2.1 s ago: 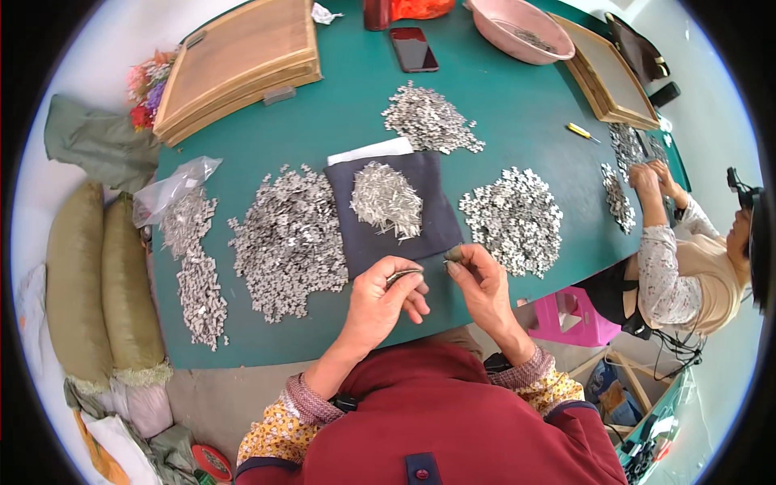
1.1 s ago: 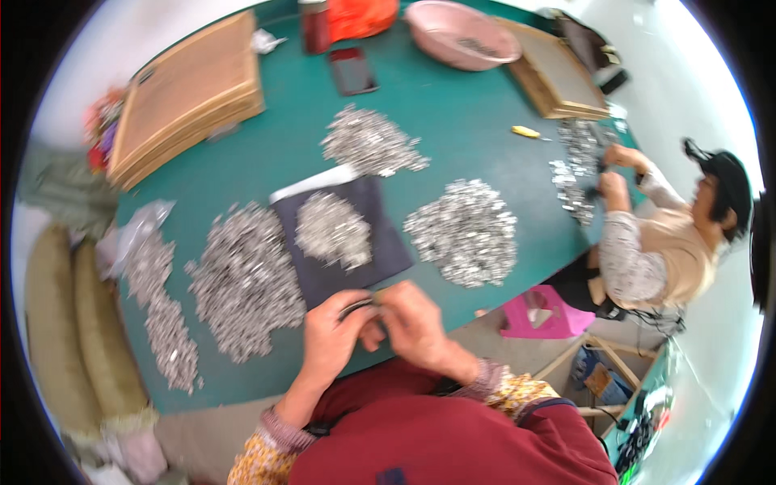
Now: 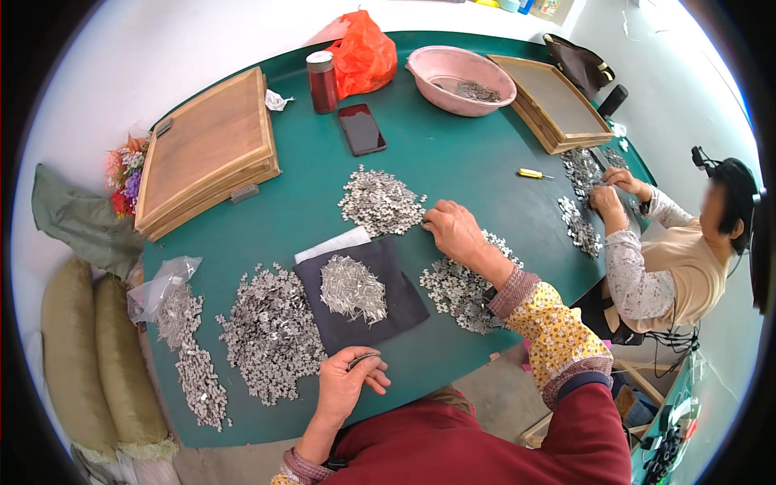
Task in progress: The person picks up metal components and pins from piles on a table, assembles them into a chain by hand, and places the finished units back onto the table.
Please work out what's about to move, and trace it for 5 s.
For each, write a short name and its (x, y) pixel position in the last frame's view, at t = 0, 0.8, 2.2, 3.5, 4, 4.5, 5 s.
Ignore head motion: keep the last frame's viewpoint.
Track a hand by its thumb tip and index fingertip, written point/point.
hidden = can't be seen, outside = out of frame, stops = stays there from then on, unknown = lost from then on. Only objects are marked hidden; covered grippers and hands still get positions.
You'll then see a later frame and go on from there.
metal link band segment: (363, 358) (354, 352) (329, 352) (330, 350) (334, 352) (315, 355) (315, 357)
left hand: (374, 358)/(378, 355) (366, 351)/(371, 347) (337, 352)/(345, 346) (343, 348)/(347, 345) (344, 351)/(349, 345) (327, 351)/(329, 343) (327, 352)/(329, 345)
right hand: (430, 224)/(430, 222) (426, 228)/(432, 221) (356, 345)/(354, 341) (354, 340)/(348, 334) (360, 345)/(355, 338) (376, 332)/(355, 313) (367, 320)/(355, 317)

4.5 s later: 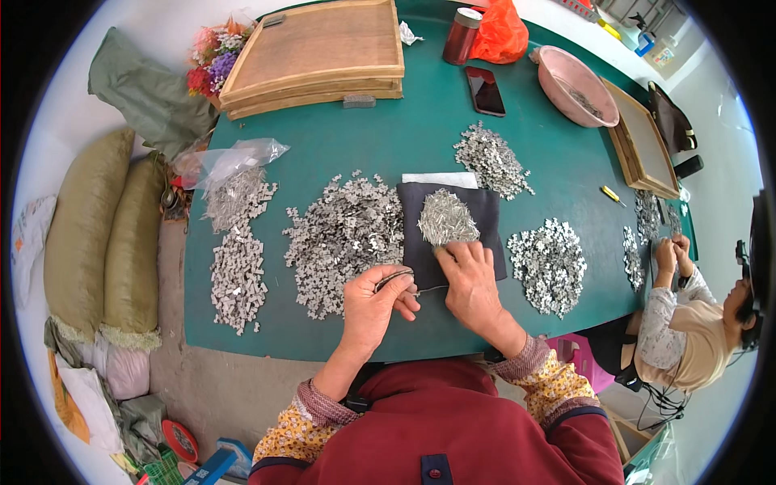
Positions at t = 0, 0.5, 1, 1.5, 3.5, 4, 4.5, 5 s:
metal link band segment: (392, 278) (389, 279) (393, 280) (405, 280) (411, 293) (417, 292) stops
left hand: (407, 276)/(410, 270) (406, 278)/(407, 272) (409, 279)/(411, 274) (420, 282)/(423, 278) (424, 295)/(428, 296) stops
right hand: (454, 275)/(442, 250) (451, 260)/(444, 253) (441, 261)/(437, 251) (443, 254)/(439, 246) (446, 261)/(447, 257) (444, 279)/(432, 270) (440, 288)/(427, 275) (438, 289)/(427, 278)

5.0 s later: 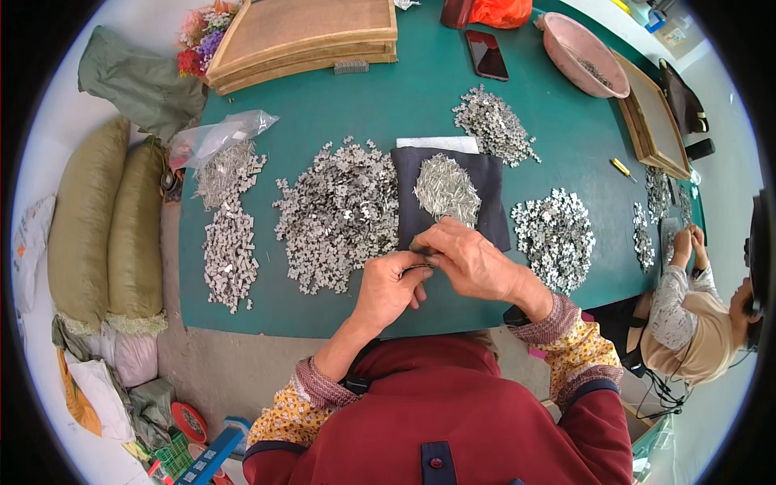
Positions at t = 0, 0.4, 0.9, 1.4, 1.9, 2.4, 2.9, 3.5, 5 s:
metal link band segment: (416, 267) (418, 268) (421, 272) (417, 270) (411, 269) (418, 273) (421, 275) (412, 273) (400, 263)
left hand: (427, 270)/(432, 267) (429, 271)/(432, 273) (429, 277)/(434, 280) (430, 274)/(433, 275) (424, 273)/(427, 275) (431, 277)/(434, 279) (432, 280)/(435, 285) (428, 277)/(432, 279) (408, 271)/(412, 248)
right hand: (436, 262)/(424, 250) (437, 270)/(419, 250) (438, 277)/(430, 261) (454, 243)/(452, 231) (450, 233)/(448, 227) (437, 265)/(426, 252) (437, 273)/(424, 254) (428, 266)/(425, 250) (427, 258)/(426, 246)

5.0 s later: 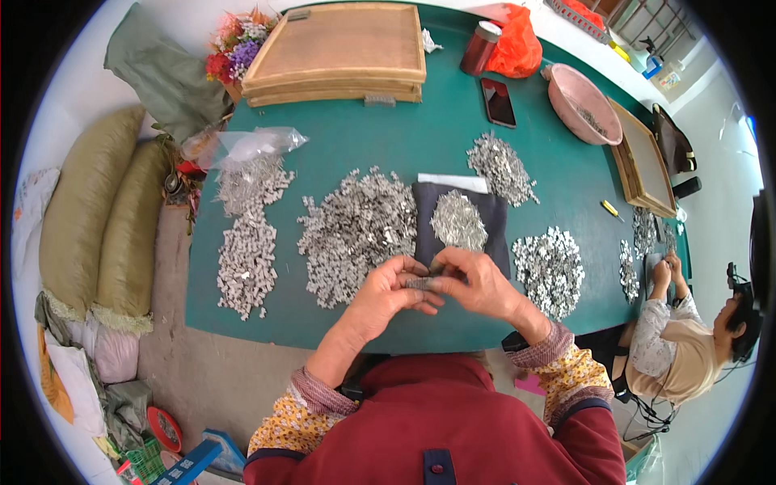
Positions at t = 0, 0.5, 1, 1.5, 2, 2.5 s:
metal link band segment: (421, 284) (377, 160) (377, 108) (375, 105) (376, 104) (360, 81)
left hand: (423, 293)/(428, 273) (346, 297)/(349, 284) (297, 309)/(308, 305) (305, 312)/(305, 302) (302, 310)/(302, 301) (211, 259)/(182, 233)
right hand: (441, 282)/(440, 273) (383, 170)/(386, 159) (383, 119)/(385, 112) (383, 121)/(384, 114) (388, 113)/(388, 106) (420, 117)/(416, 100)

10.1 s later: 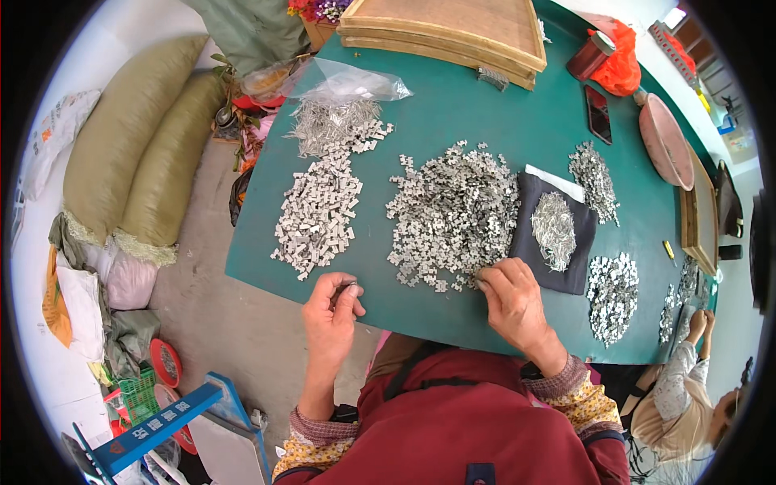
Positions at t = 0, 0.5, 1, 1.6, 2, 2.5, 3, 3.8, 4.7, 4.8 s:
short metal link band segment: (344, 287) (383, 289) (446, 272) (470, 273) (370, 263) (377, 283) (424, 265) (431, 263) (405, 274) (405, 274)
left hand: (353, 287)/(354, 280) (394, 292)/(395, 283) (452, 276)/(453, 269) (471, 279)/(474, 272) (373, 267)/(378, 259) (380, 286)/(385, 277) (421, 270)/(426, 264) (431, 268)/(434, 261) (410, 280)/(411, 270) (410, 281)/(411, 270)
right hand: (485, 289)/(480, 281) (458, 296)/(466, 292) (466, 275)/(474, 274) (484, 280)/(491, 275) (462, 283)/(461, 278) (440, 291)/(443, 283) (446, 271)/(445, 267) (461, 278)/(460, 266) (468, 306)/(456, 295) (472, 308)/(458, 297)

